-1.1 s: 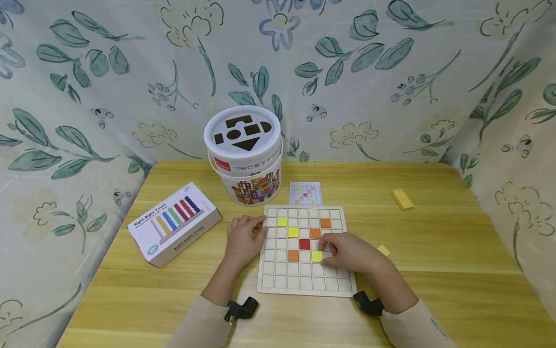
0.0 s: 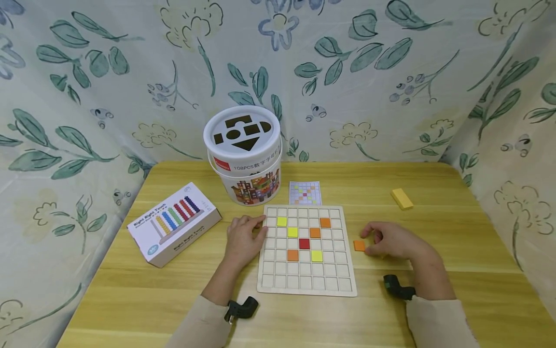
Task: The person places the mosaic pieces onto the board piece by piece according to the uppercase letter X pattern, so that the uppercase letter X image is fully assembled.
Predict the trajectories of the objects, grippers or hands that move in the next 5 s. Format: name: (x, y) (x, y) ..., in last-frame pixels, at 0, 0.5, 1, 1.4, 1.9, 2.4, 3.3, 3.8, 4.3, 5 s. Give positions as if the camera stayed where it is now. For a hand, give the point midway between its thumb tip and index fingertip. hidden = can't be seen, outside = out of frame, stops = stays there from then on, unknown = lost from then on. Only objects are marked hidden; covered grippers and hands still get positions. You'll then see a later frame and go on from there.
orange square mosaic tile: (360, 246) (359, 242) (346, 238) (314, 251) (292, 269) (281, 273) (281, 267) stops
right hand: (368, 246) (366, 245) (354, 243) (322, 256) (299, 272) (289, 276) (289, 271) (289, 271) (320, 242) (349, 228)

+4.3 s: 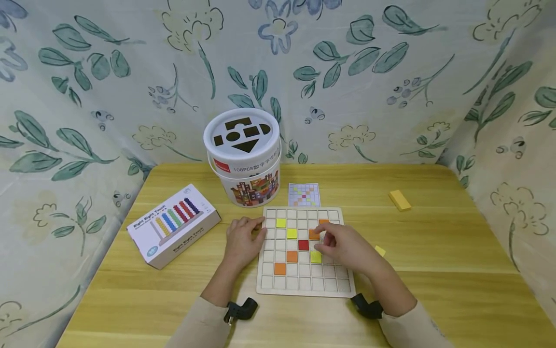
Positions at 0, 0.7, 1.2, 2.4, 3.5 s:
yellow square mosaic tile: (380, 251) (379, 251) (378, 252) (343, 260) (328, 270)
right hand: (319, 243) (347, 229) (382, 254) (352, 266) (337, 275)

